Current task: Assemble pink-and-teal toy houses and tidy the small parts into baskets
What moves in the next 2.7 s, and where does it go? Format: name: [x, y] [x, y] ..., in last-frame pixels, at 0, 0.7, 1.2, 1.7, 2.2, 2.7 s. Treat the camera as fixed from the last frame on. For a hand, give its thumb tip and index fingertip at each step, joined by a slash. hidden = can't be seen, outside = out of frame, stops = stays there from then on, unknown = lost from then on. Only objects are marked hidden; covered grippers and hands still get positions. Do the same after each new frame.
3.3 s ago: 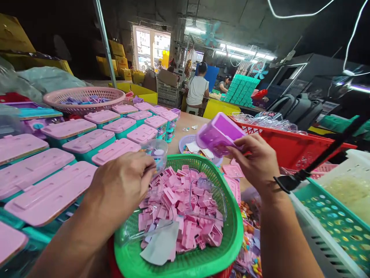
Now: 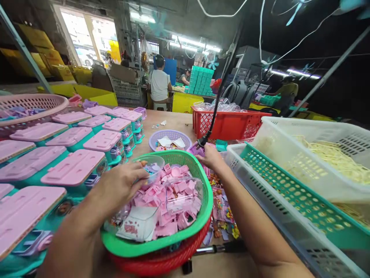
purple plastic toy tray: [197, 151] [173, 158] [172, 162] [177, 163] stops
small clear plastic tub: [149, 175] [145, 177] [146, 178] [142, 179] stops
clear plastic toy cover: [184, 196] [184, 196] [184, 196] [184, 196] [180, 186] [177, 193]
left hand: [144, 175]/[148, 179] [153, 187]/[148, 186] [147, 180]/[144, 177] unknown
right hand: [198, 152]/[201, 148] [181, 158]/[178, 161] [177, 162]/[175, 158] [221, 223]/[223, 223] [196, 226]/[186, 216] [227, 216]/[225, 206]

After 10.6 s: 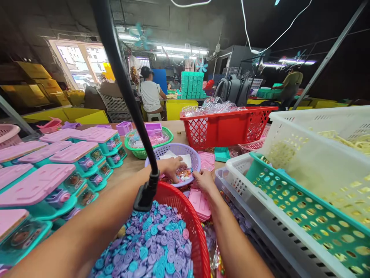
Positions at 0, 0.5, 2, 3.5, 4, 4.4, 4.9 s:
round lavender basket: [173, 164] [179, 165] [136, 192] outside outside outside outside
small brown toy figures: hidden hidden hidden [125, 246] [148, 250] [160, 244] [176, 248]
left hand: [175, 183]/[187, 168] [171, 156]/[168, 153] [92, 192]/[105, 183] outside outside outside outside
right hand: [191, 172]/[194, 175] [193, 173]/[196, 174] [187, 192]/[198, 172] outside [139, 266]/[134, 243] [154, 260]/[142, 236] [172, 257]/[161, 235]

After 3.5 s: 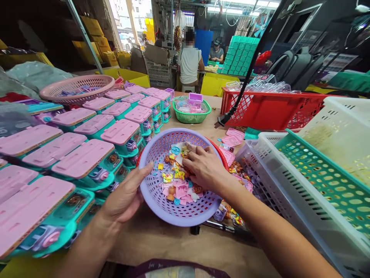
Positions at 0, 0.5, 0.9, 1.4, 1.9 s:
small brown toy figures: [187, 153] [203, 154] [210, 154] [217, 159] [171, 189]
left hand: [155, 164]/[161, 156] [155, 165]/[158, 156] [156, 166]/[161, 158] [156, 167]/[161, 159] [158, 175]/[158, 160]
right hand: [189, 170]/[188, 168] [198, 159]/[195, 150] [205, 160]/[201, 148] [214, 162]/[210, 152] [172, 191]/[162, 186]

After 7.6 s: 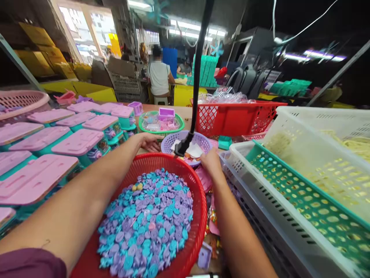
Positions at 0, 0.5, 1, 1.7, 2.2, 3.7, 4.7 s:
round lavender basket: [186, 148] [191, 147] [188, 138] [136, 154] [137, 144] [142, 139] [147, 146]
right hand: [205, 157]/[210, 151] [205, 150]/[208, 144] [201, 150]/[204, 143] [151, 234]/[150, 228] [161, 221]/[163, 214] [77, 208]/[77, 195] [174, 198]/[176, 196]

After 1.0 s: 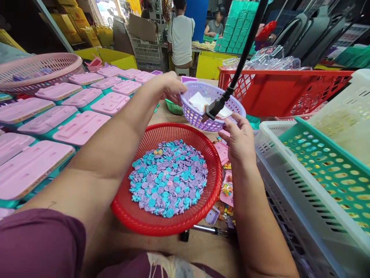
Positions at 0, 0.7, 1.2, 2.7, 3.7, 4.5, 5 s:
round lavender basket: [212, 107] [159, 116] [159, 107] [164, 102] [168, 113] [163, 121] [167, 122]
round red basket of blue and purple parts: [168, 178] [168, 178] [168, 178] [168, 178] [168, 178] [168, 178] [199, 202]
right hand: [226, 120]/[230, 114] [169, 186]/[168, 182] [177, 179]/[178, 175] [112, 155]/[111, 146] [190, 164]/[191, 163] [205, 175]/[206, 170] [231, 159]/[229, 151]

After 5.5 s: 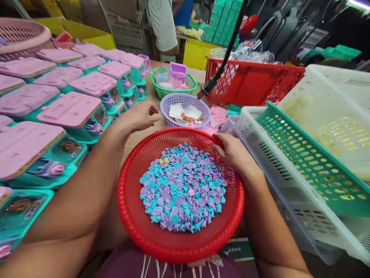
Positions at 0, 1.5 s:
left hand: [162, 122]/[159, 118] [191, 156]/[190, 163]
right hand: [215, 145]/[212, 138] [185, 167]/[183, 163]

